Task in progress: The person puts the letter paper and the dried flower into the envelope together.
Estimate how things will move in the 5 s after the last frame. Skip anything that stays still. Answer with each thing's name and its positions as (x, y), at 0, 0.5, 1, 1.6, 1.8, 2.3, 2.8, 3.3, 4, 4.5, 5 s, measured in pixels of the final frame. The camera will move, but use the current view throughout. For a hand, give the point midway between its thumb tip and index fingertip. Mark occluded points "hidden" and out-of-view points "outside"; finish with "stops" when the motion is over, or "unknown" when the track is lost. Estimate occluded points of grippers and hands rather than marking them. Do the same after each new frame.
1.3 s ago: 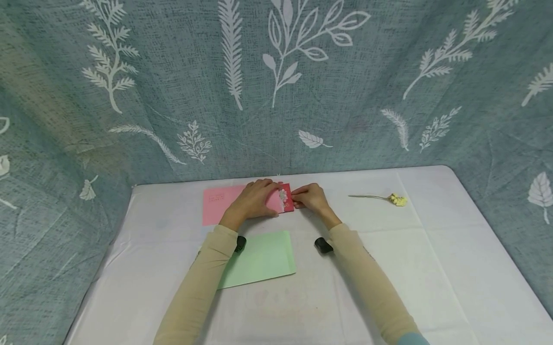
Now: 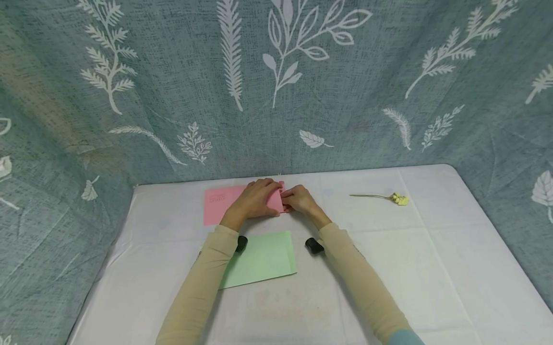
yellow dried flower: (391, 198) (391, 198) (391, 198) (391, 198) (391, 198) (392, 199) (394, 197) (382, 196) (362, 192) (333, 193) (319, 193)
right hand: (269, 199) (300, 185) (340, 179) (386, 187) (388, 194) (386, 200) (385, 200) (375, 198) (358, 192) (332, 192) (318, 192)

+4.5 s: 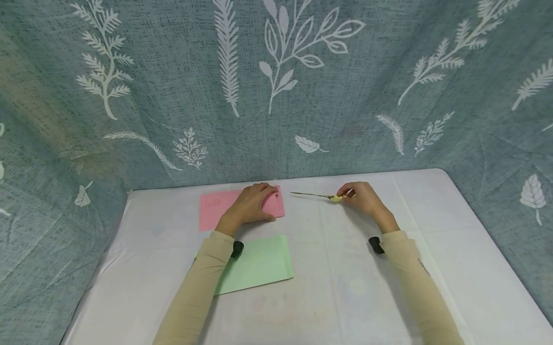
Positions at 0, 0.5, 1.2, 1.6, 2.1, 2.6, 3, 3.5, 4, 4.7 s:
yellow dried flower: (329, 197) (315, 197) (305, 198) (298, 198) (293, 198) (287, 198) (282, 199) (279, 200) (279, 199) hidden
right hand: (327, 196) (313, 196) (303, 196) (298, 196) (291, 196) (284, 195) (279, 196) (271, 196) (272, 193) (267, 191)

